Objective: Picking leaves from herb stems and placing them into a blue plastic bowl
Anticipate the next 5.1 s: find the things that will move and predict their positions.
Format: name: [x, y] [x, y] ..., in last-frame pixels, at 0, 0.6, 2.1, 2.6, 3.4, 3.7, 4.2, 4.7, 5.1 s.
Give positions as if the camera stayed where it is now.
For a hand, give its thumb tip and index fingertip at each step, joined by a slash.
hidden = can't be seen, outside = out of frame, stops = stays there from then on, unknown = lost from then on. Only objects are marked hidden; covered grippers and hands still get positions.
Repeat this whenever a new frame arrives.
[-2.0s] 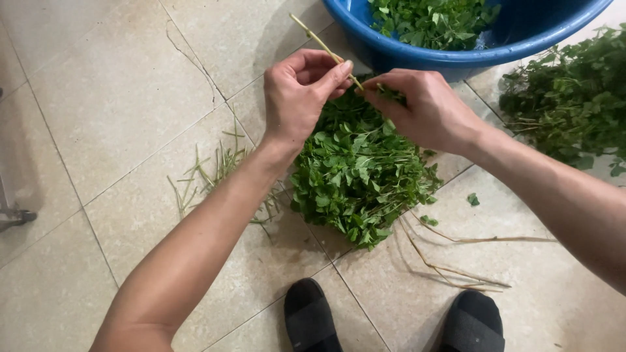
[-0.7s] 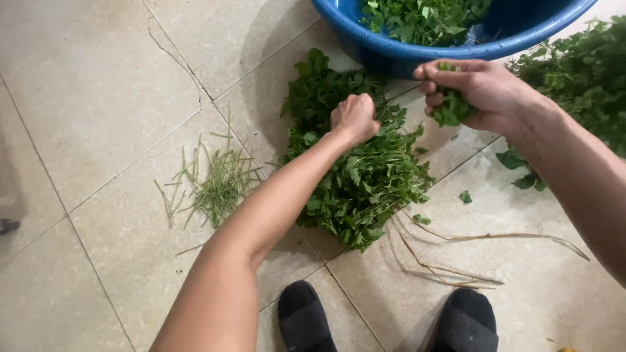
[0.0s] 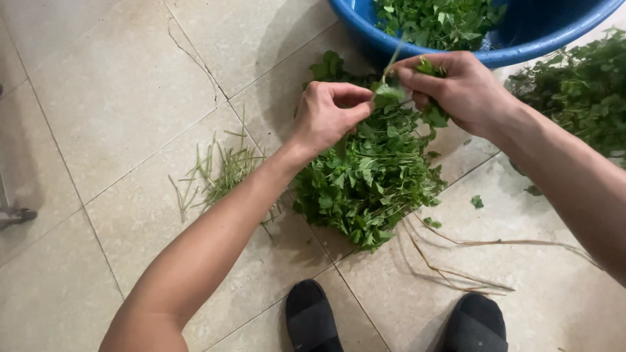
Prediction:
herb stem: [383, 86] [378, 88] [329, 51] [338, 60] [291, 84] hidden hidden hidden hidden
herb stem: hidden hidden hidden hidden hidden hidden hidden [385, 162] [380, 111]
handful of herb leaves: [430, 93] [434, 98] [399, 97] [422, 78] [418, 95] [446, 99] [445, 101] [443, 108] [450, 107]
left hand: [374, 105]/[374, 97] [365, 104]/[365, 98] [337, 46]/[332, 47] [343, 66]/[341, 57] [303, 98]/[306, 91] [238, 154]/[223, 140] [370, 155]/[365, 162] [374, 161]/[373, 163] [372, 130]/[373, 125]
right hand: [402, 76]/[392, 79] [403, 87]/[408, 110] [369, 98]/[359, 102] [412, 57]/[406, 71] [402, 75]/[393, 91] [430, 60]/[421, 75] [432, 66]/[421, 74] [418, 76]/[417, 83] [417, 74]/[428, 92]

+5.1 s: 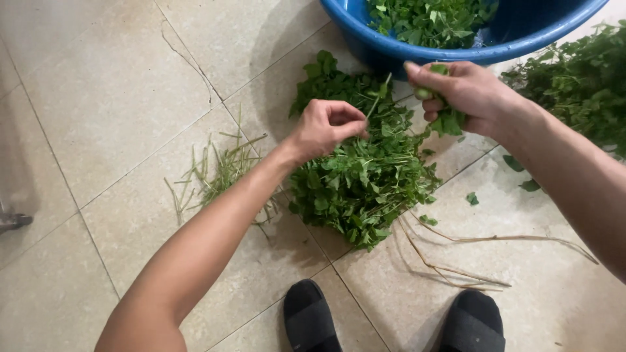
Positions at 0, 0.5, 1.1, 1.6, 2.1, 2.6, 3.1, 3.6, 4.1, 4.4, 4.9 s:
herb stem: [374, 108] [375, 104] [348, 100] [366, 83] [318, 90] hidden hidden hidden hidden hidden hidden
herb stem: hidden hidden hidden hidden hidden hidden [387, 166] [350, 107] [360, 108] [350, 109] [356, 102]
handful of herb leaves: [443, 103] [423, 104] [443, 103] [405, 112] [420, 111] [436, 112] [440, 114] [437, 108] [408, 97] [418, 112] [391, 106]
left hand: [366, 127]/[368, 122] [375, 119]/[375, 115] [345, 110]/[345, 116] [367, 90]/[363, 87] [315, 114]/[313, 110] [330, 153]/[332, 153] [375, 163]/[373, 170] [357, 104]/[353, 107] [360, 119]/[360, 120] [355, 103]/[348, 99] [362, 92]/[351, 90]
right hand: [410, 70]/[421, 88] [386, 86]/[377, 91] [410, 86]/[407, 103] [371, 101]/[366, 109] [388, 86]/[386, 99] [400, 77]/[398, 93] [403, 83]/[399, 98] [400, 78]/[392, 87] [378, 92]/[383, 109] [386, 97]/[389, 118] [363, 120]/[364, 124]

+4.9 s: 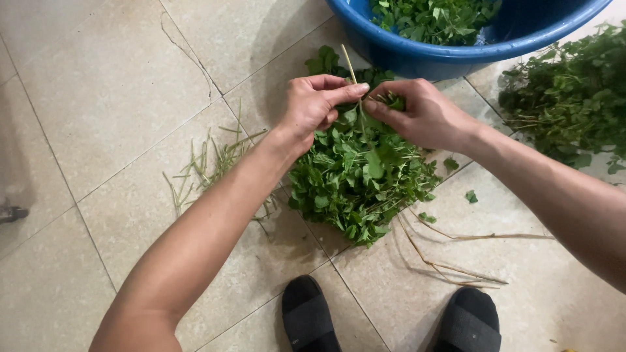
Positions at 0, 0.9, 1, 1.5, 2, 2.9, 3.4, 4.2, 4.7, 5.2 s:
herb stem: [359, 98] [364, 99] [359, 96] [341, 71] [340, 65] [275, 99] hidden hidden hidden hidden
herb stem: hidden hidden hidden hidden hidden [389, 150] [389, 150] [377, 90] [368, 107] [346, 87]
handful of herb leaves: [394, 103] [399, 97] [400, 100] [399, 108] [406, 105] [419, 106] [424, 107] [428, 110] [415, 100] [427, 117]
left hand: [366, 87]/[355, 86] [367, 88]/[360, 80] [366, 80]/[360, 74] [343, 56]/[337, 54] [332, 51]/[332, 44] [263, 120]/[274, 115] [364, 149]/[367, 151] [374, 108]/[374, 103] [362, 111]/[364, 107] [351, 84]/[345, 85]
right hand: [366, 116]/[367, 121] [375, 106]/[372, 109] [382, 87]/[376, 97] [372, 119]/[363, 122] [389, 96]/[382, 99] [403, 75]/[395, 90] [412, 63]/[409, 74] [396, 83]/[386, 88] [386, 112]/[386, 112] [391, 107]/[373, 107]

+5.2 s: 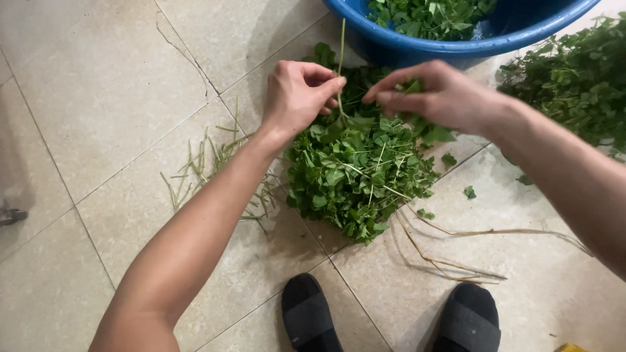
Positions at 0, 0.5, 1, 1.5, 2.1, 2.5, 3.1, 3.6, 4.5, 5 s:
herb stem: [340, 83] [348, 79] [347, 69] [348, 59] hidden hidden hidden hidden hidden hidden
herb stem: [379, 164] [379, 164] [379, 164] [379, 164] [379, 164] [384, 159] [360, 95] [355, 77] [356, 75] [358, 72]
handful of herb leaves: [423, 112] [393, 103] [401, 94] [395, 100] [414, 110] [434, 115] hidden hidden hidden hidden
left hand: [345, 80]/[340, 82] [356, 71]/[354, 77] [363, 79]/[355, 78] [358, 74]/[355, 67] [300, 140]/[300, 150] [386, 161]/[373, 168] [349, 64]/[344, 62] [351, 51]/[348, 48] [358, 43]/[349, 38] [353, 40]/[345, 38]
right hand: [386, 103]/[369, 103] [363, 113]/[357, 118] [371, 83]/[371, 92] [368, 84]/[366, 96] [399, 72]/[391, 78] [400, 76]/[396, 89] outside [359, 56]/[353, 37] [362, 50]/[349, 65] [369, 64]/[362, 78]

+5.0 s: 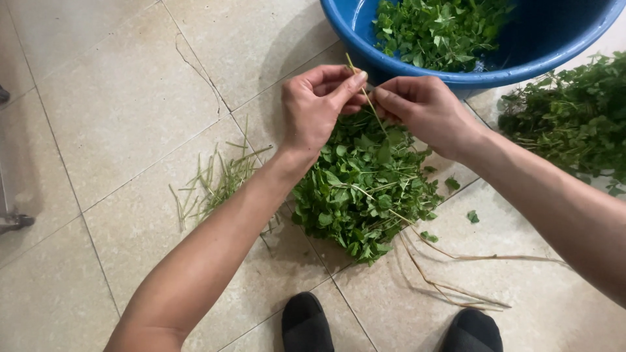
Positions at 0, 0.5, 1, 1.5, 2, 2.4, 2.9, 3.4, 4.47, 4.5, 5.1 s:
herb stem: [372, 106] [376, 108] [338, 97] hidden hidden hidden hidden hidden hidden hidden hidden
herb stem: [389, 210] [389, 210] [389, 210] [389, 210] [395, 211] [360, 109] [365, 111] [356, 110] [357, 118] [357, 118] [349, 95]
handful of herb leaves: hidden [390, 137] [393, 129] [422, 118] [429, 117] [429, 115] [396, 114] [402, 99] [391, 118] [388, 121] [412, 92]
left hand: [365, 74]/[357, 71] [354, 87]/[352, 77] [327, 79]/[327, 72] [312, 172]/[299, 176] [395, 203]/[391, 221] [370, 88]/[363, 81] [372, 81]/[363, 76] [361, 82]/[357, 82] [362, 95]/[358, 98] [363, 93]/[360, 97] [324, 61]/[324, 61]
right hand: [379, 95]/[372, 107] [376, 100]/[369, 113] [384, 100]/[374, 105] [403, 89]/[391, 99] [403, 92]/[402, 106] [408, 91]/[392, 97] [367, 112]/[366, 112] [398, 85]/[395, 98] [366, 122]/[357, 124] [360, 125]/[353, 128] [399, 85]/[396, 103]

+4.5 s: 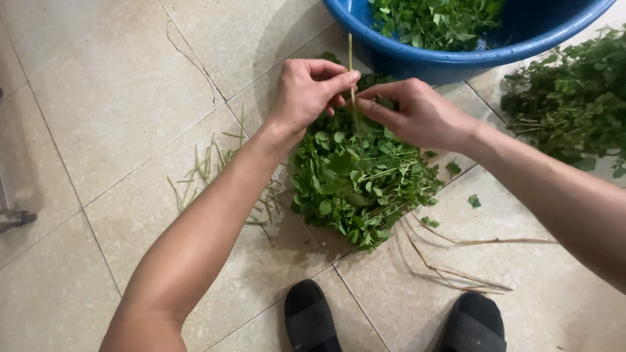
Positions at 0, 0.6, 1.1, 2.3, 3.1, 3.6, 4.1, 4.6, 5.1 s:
herb stem: [353, 101] [345, 77] [328, 61] [346, 53] hidden hidden hidden hidden hidden
handful of herb leaves: [387, 104] [412, 72] [399, 97] [394, 87] [492, 125] [460, 164] [428, 144] [429, 162] [460, 132]
left hand: [360, 75]/[357, 79] [318, 42]/[319, 43] [286, 29]/[289, 29] [331, 45]/[331, 45] [212, 162]/[204, 167] [338, 149]/[339, 147] [372, 171]/[373, 167] [367, 176]/[368, 173] [361, 178]/[362, 175]
right hand: [358, 109]/[351, 112] [398, 65]/[395, 85] [379, 101]/[367, 112] [385, 66]/[378, 80] [484, 112]/[475, 119] [451, 176]/[451, 170] [420, 160]/[418, 132] [422, 170]/[414, 153] [454, 145]/[450, 147]

